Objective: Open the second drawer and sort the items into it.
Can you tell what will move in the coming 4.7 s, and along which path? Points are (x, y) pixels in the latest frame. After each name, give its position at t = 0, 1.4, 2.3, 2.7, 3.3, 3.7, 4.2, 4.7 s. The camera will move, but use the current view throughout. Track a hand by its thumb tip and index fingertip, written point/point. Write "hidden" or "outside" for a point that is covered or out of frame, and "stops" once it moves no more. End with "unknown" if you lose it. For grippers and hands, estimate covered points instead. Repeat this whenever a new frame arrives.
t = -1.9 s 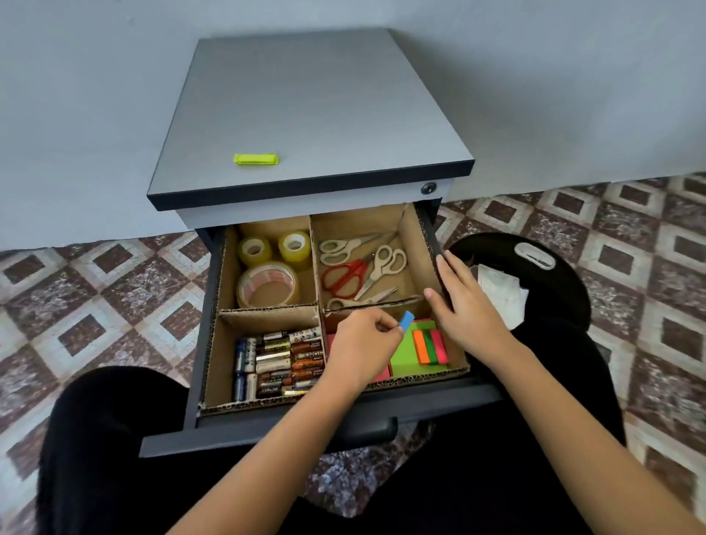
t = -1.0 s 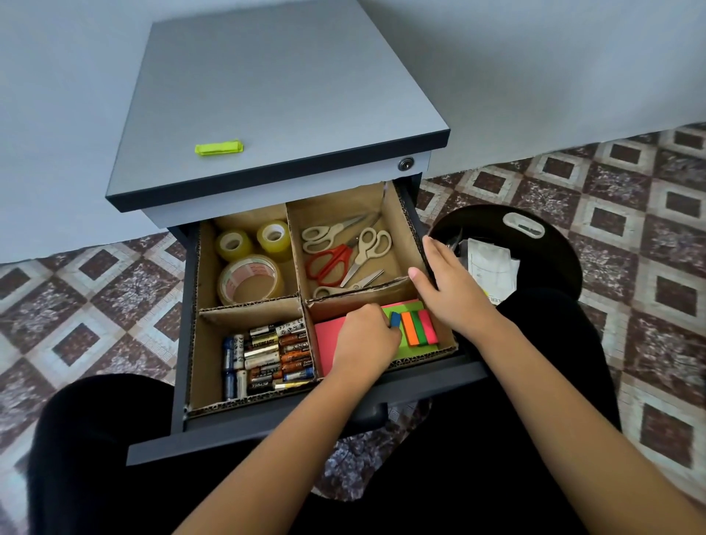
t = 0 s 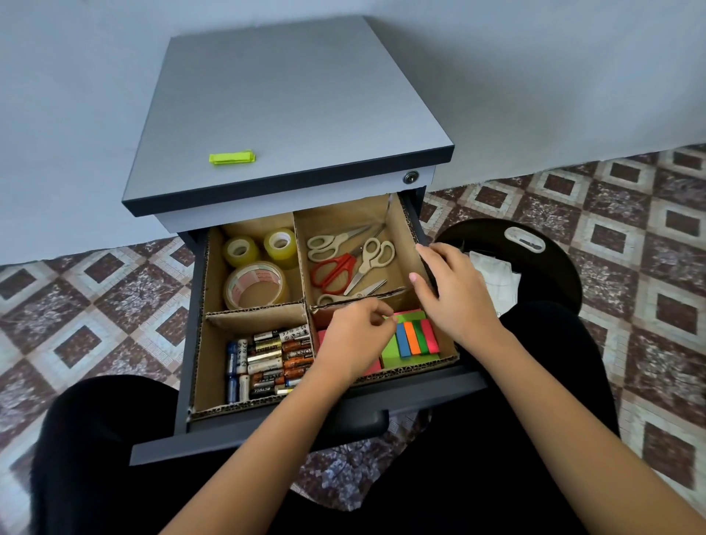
yellow sticky flag pad: (232, 158) (241, 156) (245, 158) (245, 155) (310, 235) (380, 305) (387, 329) (391, 337)
left hand: (392, 312)/(394, 309) (222, 151)/(230, 149) (233, 145)/(236, 141) (228, 145)/(229, 145) (300, 237)/(307, 241) (372, 304)/(377, 310) (380, 323)/(381, 327) (385, 330)/(383, 340)
right hand: (413, 271)/(419, 248) (241, 151)/(249, 148) (241, 155)/(244, 154) (246, 154)/(246, 136) (364, 230)/(359, 205) (412, 271)/(416, 240) stops

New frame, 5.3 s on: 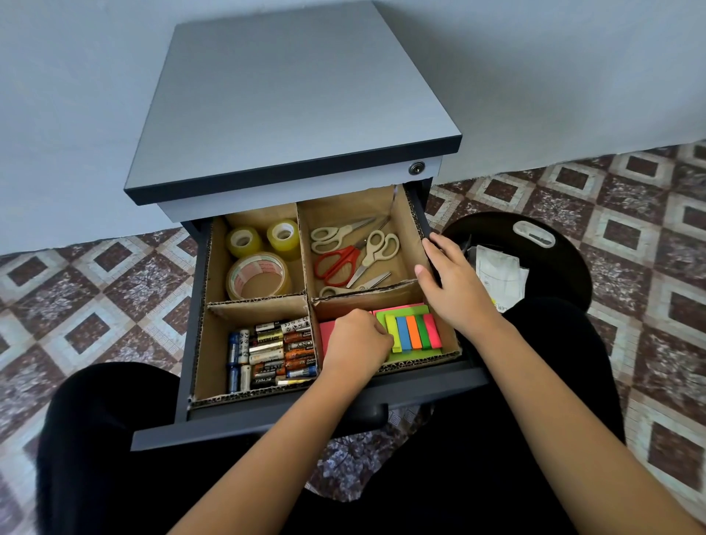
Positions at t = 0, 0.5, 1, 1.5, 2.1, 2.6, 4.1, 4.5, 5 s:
left hand: (384, 334)/(388, 349) (385, 339)/(388, 350) (393, 327)/(390, 307) (397, 327)/(389, 302) (406, 351)/(393, 314) (405, 346)/(392, 315) (409, 349)/(401, 306) (374, 340)/(375, 312) (299, 376)/(302, 354)
right hand: (418, 263)/(425, 234) (418, 263)/(425, 234) (418, 263)/(425, 234) (418, 263)/(425, 234) (418, 263)/(425, 234) (419, 263)/(424, 234) (419, 263)/(425, 234) (419, 264)/(424, 236) (395, 315)/(394, 285)

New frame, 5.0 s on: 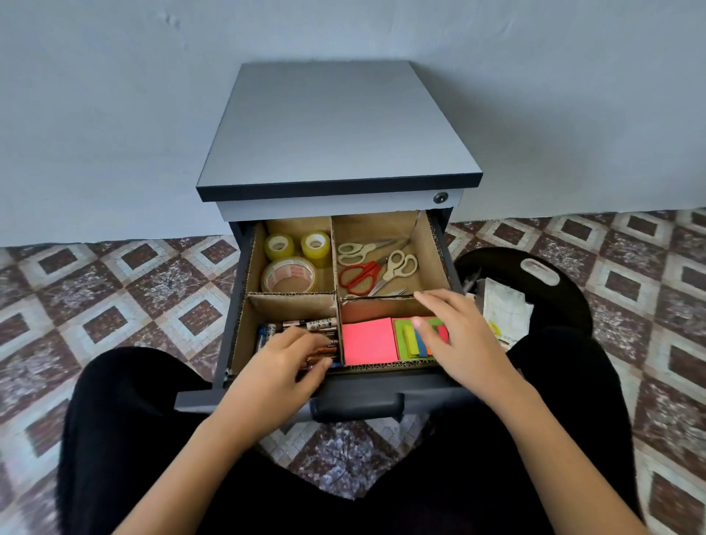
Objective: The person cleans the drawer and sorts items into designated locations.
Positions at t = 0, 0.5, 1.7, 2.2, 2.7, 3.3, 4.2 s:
gray drawer with cardboard dividers: (344, 312) (345, 321) (346, 292) (348, 279) (348, 271) (345, 244) (347, 247)
left hand: (330, 357)/(331, 343) (325, 395)/(306, 380) (335, 331)/(318, 307) (338, 313)/(245, 293) (336, 285)/(244, 272) (332, 234)/(256, 233) (291, 237)/(286, 274)
right hand: (415, 317)/(416, 293) (367, 410)/(381, 369) (351, 326)/(362, 307) (351, 310)/(437, 288) (349, 279)/(433, 266) (348, 235)/(416, 220) (402, 232)/(411, 261)

